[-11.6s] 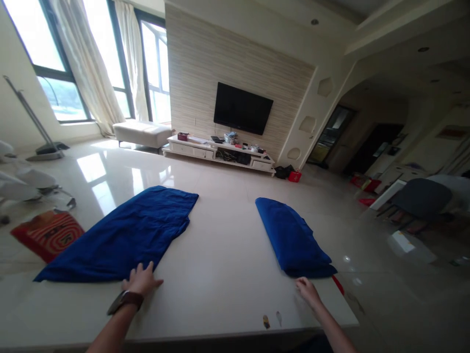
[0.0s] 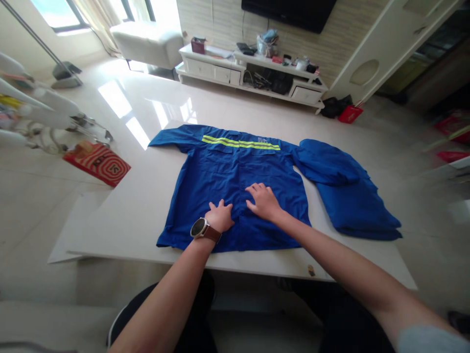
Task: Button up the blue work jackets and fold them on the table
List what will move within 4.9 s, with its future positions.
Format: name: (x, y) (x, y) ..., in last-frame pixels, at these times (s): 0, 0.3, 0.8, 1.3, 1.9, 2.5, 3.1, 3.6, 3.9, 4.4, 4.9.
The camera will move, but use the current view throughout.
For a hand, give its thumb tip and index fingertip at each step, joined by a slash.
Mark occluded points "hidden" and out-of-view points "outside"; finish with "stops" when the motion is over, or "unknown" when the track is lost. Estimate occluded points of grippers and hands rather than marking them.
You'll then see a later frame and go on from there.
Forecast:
blue work jacket: (236, 186) (242, 191) (249, 190) stops
left hand: (233, 222)/(233, 208) (246, 224)/(242, 221) (255, 205)/(253, 218) (264, 216)/(263, 225) (262, 217)/(258, 218) (262, 220)/(259, 221) (264, 223)/(261, 223) (265, 223)/(258, 224) (265, 223)/(259, 224) (266, 223)/(261, 224) (247, 228)/(247, 229)
right hand: (246, 202)/(244, 192) (252, 255)/(250, 245) (248, 237)/(248, 240) (262, 218)/(261, 223) (265, 213)/(265, 217) (263, 214)/(262, 218) (263, 215)/(263, 220) (262, 217)/(261, 221) (262, 218)/(261, 222) (261, 225)/(259, 227) (265, 221)/(263, 223)

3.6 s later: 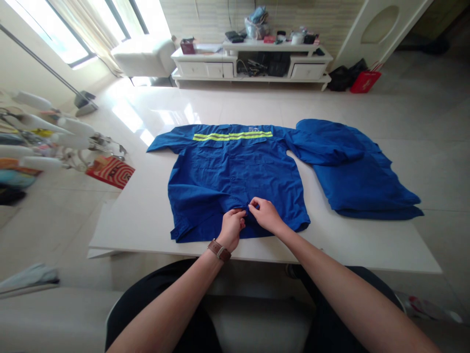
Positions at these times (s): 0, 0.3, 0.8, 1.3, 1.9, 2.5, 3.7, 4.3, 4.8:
left hand: (249, 211)/(244, 212) (249, 211)/(245, 212) (250, 210)/(245, 212) (234, 217)/(233, 218) (215, 212)/(222, 207) (209, 220)/(215, 211) (236, 216)/(241, 217) (240, 214)/(233, 214) (236, 213)/(241, 213)
right hand: (250, 206)/(249, 210) (250, 206)/(250, 210) (250, 213)/(250, 216) (253, 209)/(253, 211) (254, 234)/(251, 228) (253, 240)/(253, 233) (246, 218)/(242, 205) (243, 212)/(241, 215) (246, 211)/(242, 212)

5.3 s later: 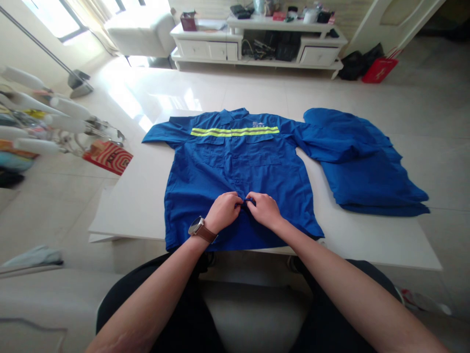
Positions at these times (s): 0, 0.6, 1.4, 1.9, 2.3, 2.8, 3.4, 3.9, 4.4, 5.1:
blue work jacket: (238, 177) (238, 178) (237, 178) (237, 178) (238, 179) (238, 183) (236, 185) stops
left hand: (239, 205)/(244, 209) (238, 208)/(245, 209) (226, 226)/(231, 220) (228, 211)/(227, 211) (233, 212)/(234, 194) (234, 208)/(235, 210) (231, 229)/(237, 196) (232, 230)/(237, 197) (230, 233)/(236, 201) (235, 213)/(234, 205)
right hand: (249, 201)/(245, 201) (252, 195)/(250, 195) (254, 188)/(254, 186) (254, 207)/(252, 197) (248, 221)/(243, 212) (252, 212)/(251, 211) (241, 218)/(240, 216) (237, 269)/(236, 272) (237, 223)/(232, 215) (245, 215)/(240, 216)

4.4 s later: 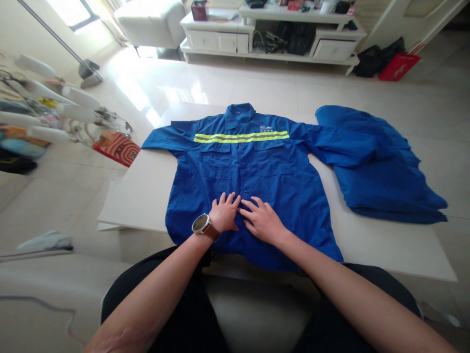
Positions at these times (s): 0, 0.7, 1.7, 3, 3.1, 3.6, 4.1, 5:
blue work jacket: (244, 183) (245, 186) (244, 188) (246, 191) (249, 192) (246, 190) (248, 191) (246, 193)
left hand: (237, 230)/(243, 198) (242, 210)/(241, 201) (240, 203)/(245, 204) (240, 202)/(241, 196) (241, 201)/(241, 199) (244, 203)/(243, 203) (244, 204)/(248, 207) (244, 206)/(243, 201)
right hand: (244, 220)/(239, 212) (252, 212)/(247, 213) (250, 203)/(247, 203) (263, 217)/(262, 211) (264, 214)/(266, 217) (260, 214)/(255, 206) (252, 215)/(247, 209) (250, 214)/(249, 216)

